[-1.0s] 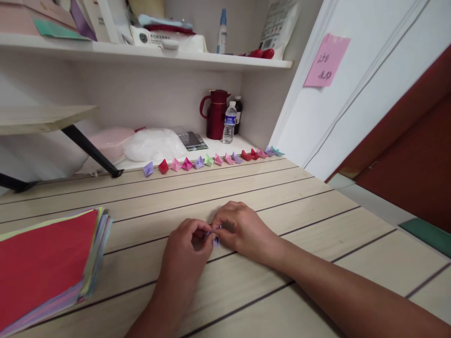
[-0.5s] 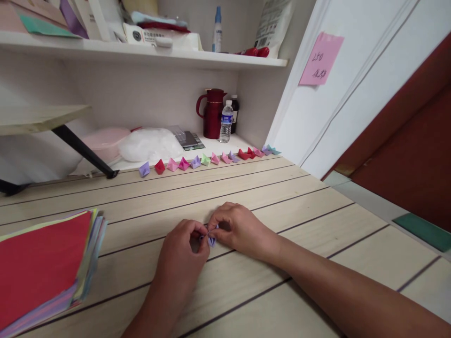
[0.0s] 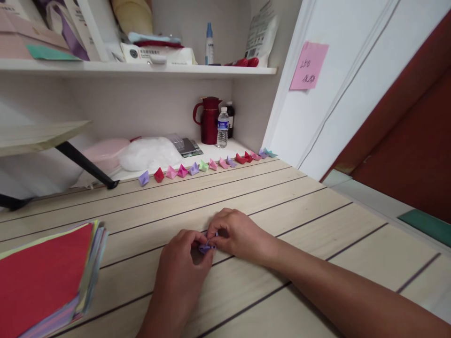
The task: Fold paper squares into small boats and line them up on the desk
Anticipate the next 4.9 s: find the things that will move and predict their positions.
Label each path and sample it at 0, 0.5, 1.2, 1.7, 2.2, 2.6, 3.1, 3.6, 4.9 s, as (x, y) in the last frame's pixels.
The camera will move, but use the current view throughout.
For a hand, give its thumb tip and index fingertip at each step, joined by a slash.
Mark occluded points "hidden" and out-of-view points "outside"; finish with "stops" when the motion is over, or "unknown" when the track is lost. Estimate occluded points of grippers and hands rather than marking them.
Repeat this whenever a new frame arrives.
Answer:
purple paper boat: (206, 247) (212, 246) (212, 247) (207, 239) (206, 236) (206, 232) (204, 231) (201, 233) (208, 240)
left hand: (205, 249)/(206, 244) (204, 248)/(208, 247) (206, 245)/(208, 248) (202, 238)/(203, 240) (206, 245)/(192, 218) (205, 242)/(195, 218) (193, 239)/(195, 229) (187, 242)/(200, 230) (199, 247)/(207, 239)
right hand: (213, 242)/(208, 243) (223, 247)/(208, 235) (216, 251)/(216, 246) (215, 239)/(216, 238) (216, 231)/(220, 229) (219, 226)/(217, 228) (220, 226)/(214, 228) (215, 226)/(212, 234) (217, 237)/(208, 237)

